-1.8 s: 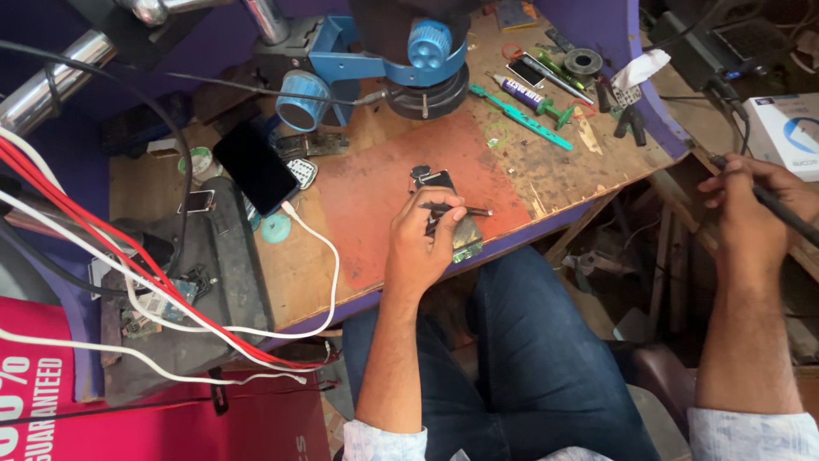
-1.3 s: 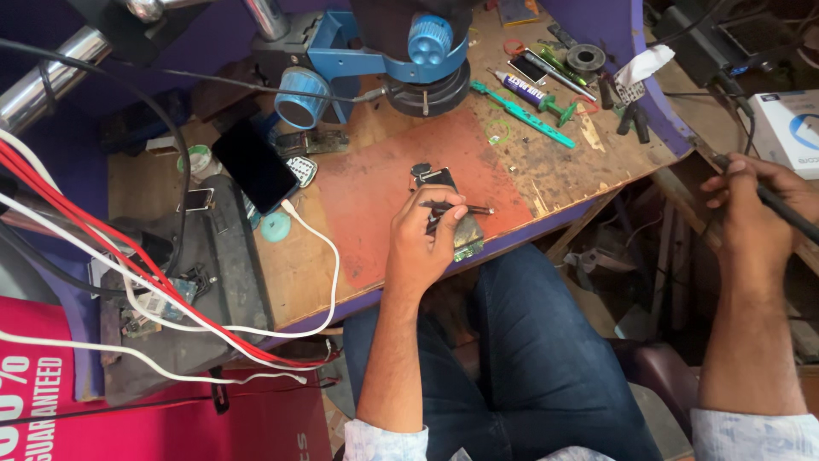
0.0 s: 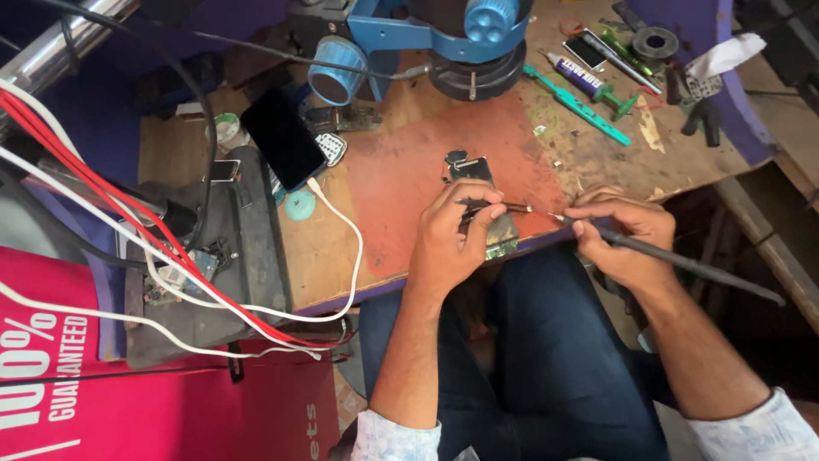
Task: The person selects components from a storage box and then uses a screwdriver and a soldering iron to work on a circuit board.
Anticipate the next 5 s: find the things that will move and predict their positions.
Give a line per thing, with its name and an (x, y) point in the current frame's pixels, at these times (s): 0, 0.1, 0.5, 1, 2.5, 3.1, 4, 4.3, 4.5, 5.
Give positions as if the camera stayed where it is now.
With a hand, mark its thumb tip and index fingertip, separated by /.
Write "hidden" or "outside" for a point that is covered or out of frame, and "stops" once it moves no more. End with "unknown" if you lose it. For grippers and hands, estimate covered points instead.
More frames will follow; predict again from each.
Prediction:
black soldering iron: (646, 248) (644, 247) (646, 243) (645, 241) (651, 239) (730, 239) (802, 194) (802, 194) (804, 196) (647, 255)
right hand: (574, 223)/(570, 210) (574, 221)/(570, 211) (571, 220)/(568, 208) (569, 220)/(567, 207) (577, 217)/(573, 205) (672, 198)/(668, 202) outside/(805, 198) outside/(805, 201) outside/(809, 199) (573, 225)/(570, 213)

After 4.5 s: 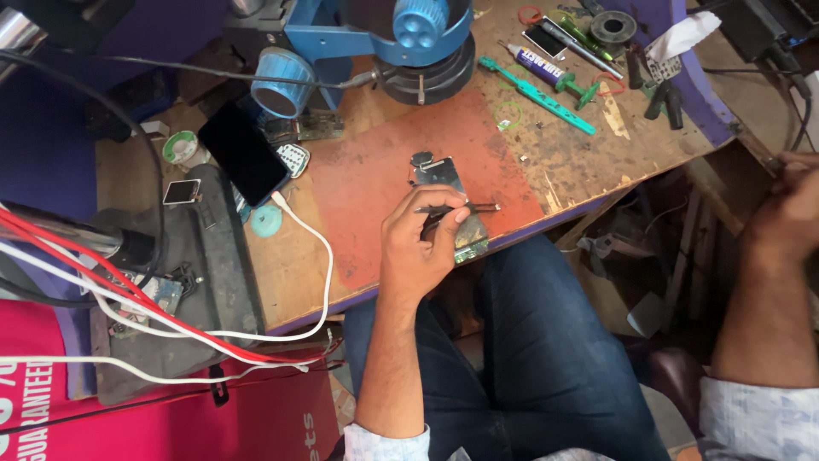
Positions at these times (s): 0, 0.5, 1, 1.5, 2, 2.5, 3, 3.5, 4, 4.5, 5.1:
black soldering iron: (774, 166) (618, 247) (612, 243) (612, 243) (613, 244) (623, 234) (620, 237) stops
right hand: (805, 164)/(779, 169) (543, 220)/(540, 208) (537, 219)/(533, 208) (539, 219)/(535, 207) (538, 221)/(534, 208) (547, 212)/(545, 203) (546, 218)/(542, 208) stops

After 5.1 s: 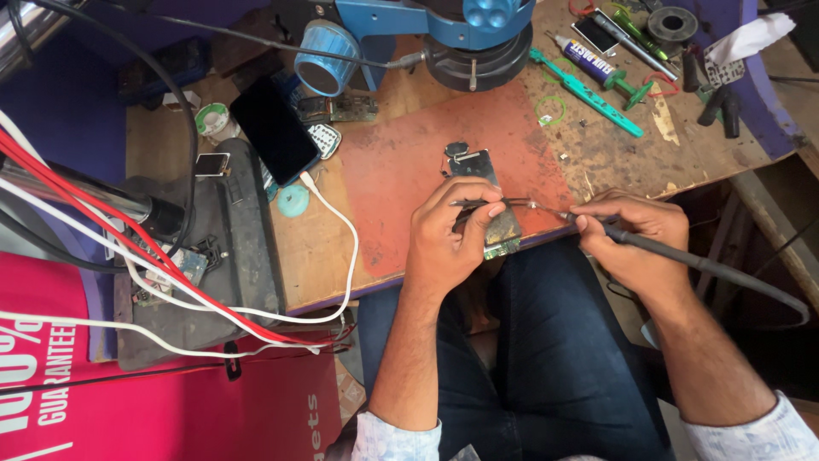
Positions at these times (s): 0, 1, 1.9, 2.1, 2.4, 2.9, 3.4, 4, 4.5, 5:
black soldering iron: (657, 247) (654, 246) (653, 247) (656, 248) (659, 246) (661, 246) (653, 253) (652, 254) (652, 255) (694, 220)
right hand: (578, 220)/(575, 208) (575, 220)/(571, 206) (576, 219)/(573, 206) (579, 216)/(575, 206) (581, 218)/(579, 207) (578, 223)/(576, 214) (577, 224)/(575, 211) (575, 227)/(572, 213) (577, 223)/(575, 211) (647, 155)/(641, 139)

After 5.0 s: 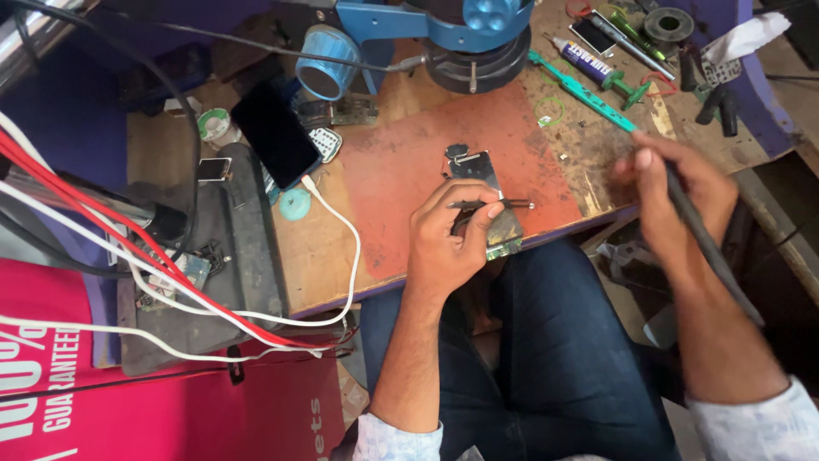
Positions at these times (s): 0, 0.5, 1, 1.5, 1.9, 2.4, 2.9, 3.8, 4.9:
black soldering iron: (691, 218) (636, 113) (717, 246) (707, 243) stops
purple flux paste syringe with green plunger: (594, 68) (594, 71) (614, 216) (605, 214) stops
right hand: (644, 153)/(637, 137) (619, 82)/(624, 61) (654, 205)/(651, 195) (643, 209)/(654, 202) (643, 208)/(652, 203) (645, 211)/(654, 199) (642, 206)/(651, 201) stops

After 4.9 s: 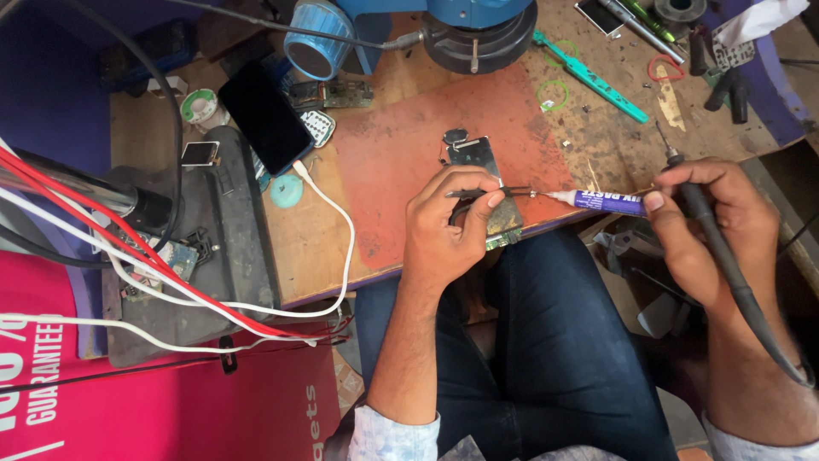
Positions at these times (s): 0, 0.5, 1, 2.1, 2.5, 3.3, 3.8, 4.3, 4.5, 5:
black soldering iron: (715, 237) (717, 238) (709, 131) (652, 242) (653, 243) (652, 244) (653, 244) (660, 242) (656, 244) (653, 249)
purple flux paste syringe with green plunger: (614, 202) (617, 203) (648, 78) (633, 61) stops
right hand: (653, 196)/(666, 187) (657, 201)/(672, 183) (671, 114)/(707, 87) (583, 212)/(584, 202) (582, 212)/(583, 203) (581, 214)/(581, 204) (583, 213)/(583, 204) (596, 206)/(592, 204) (589, 209)/(589, 206) (584, 213)/(587, 210)

